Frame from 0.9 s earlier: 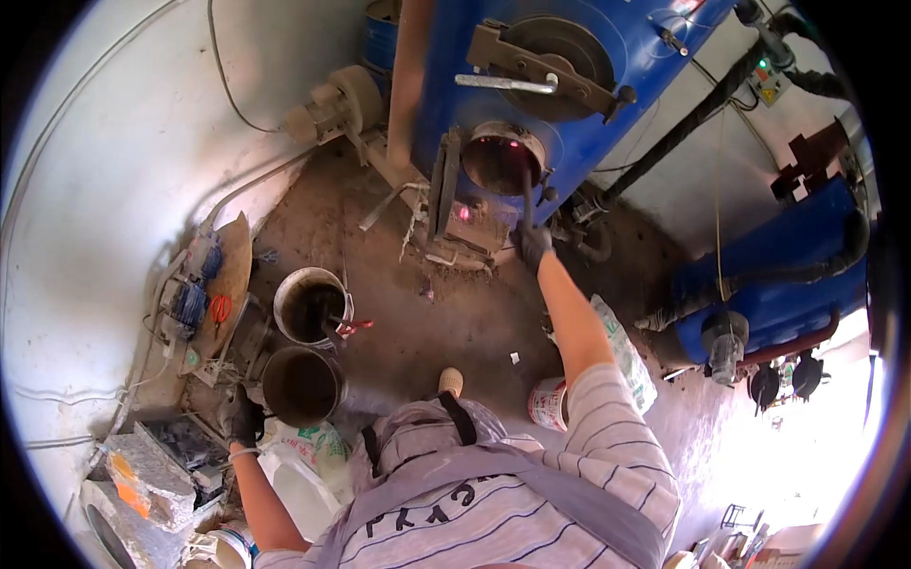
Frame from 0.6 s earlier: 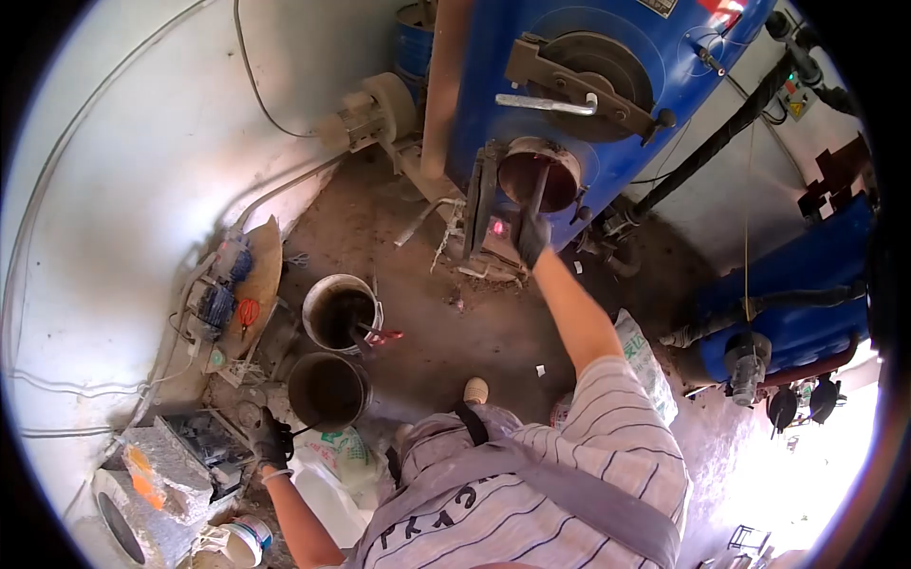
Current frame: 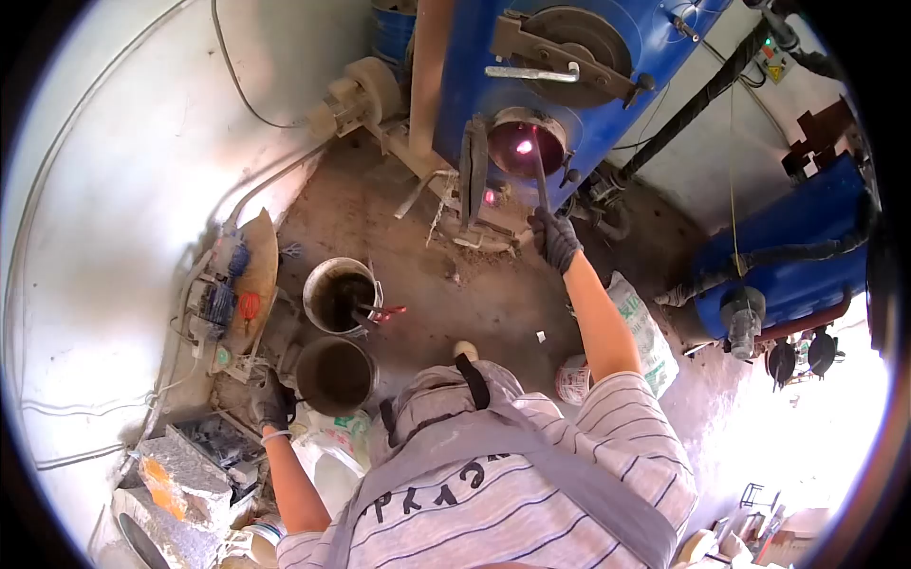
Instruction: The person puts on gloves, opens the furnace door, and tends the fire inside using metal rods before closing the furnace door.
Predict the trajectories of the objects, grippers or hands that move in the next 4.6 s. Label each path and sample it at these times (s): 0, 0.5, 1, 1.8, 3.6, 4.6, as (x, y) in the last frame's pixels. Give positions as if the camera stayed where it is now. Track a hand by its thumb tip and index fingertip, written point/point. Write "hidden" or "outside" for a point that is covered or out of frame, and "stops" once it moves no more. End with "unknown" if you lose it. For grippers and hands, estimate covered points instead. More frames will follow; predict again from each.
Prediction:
long metal fire rake: (541, 178) (544, 226) (543, 183) (531, 268) hidden hidden
thin metal poker with ring handle: (293, 403) (317, 381) (307, 430) (290, 442) (352, 381) (352, 381)
small round furnace door: (473, 171) (473, 171) (473, 171) (473, 171) (473, 171) (520, 159)
left hand: (275, 371)/(282, 387) (276, 353)/(291, 374) (262, 403)/(287, 420) (254, 414)/(272, 433) (427, 209)/(408, 202) (485, 211)/(480, 211)
right hand: (535, 211)/(538, 218) (545, 267)/(539, 276) (536, 207)/(535, 213) (530, 342)/(532, 347) (585, 176)/(590, 160) (579, 190)/(566, 173)

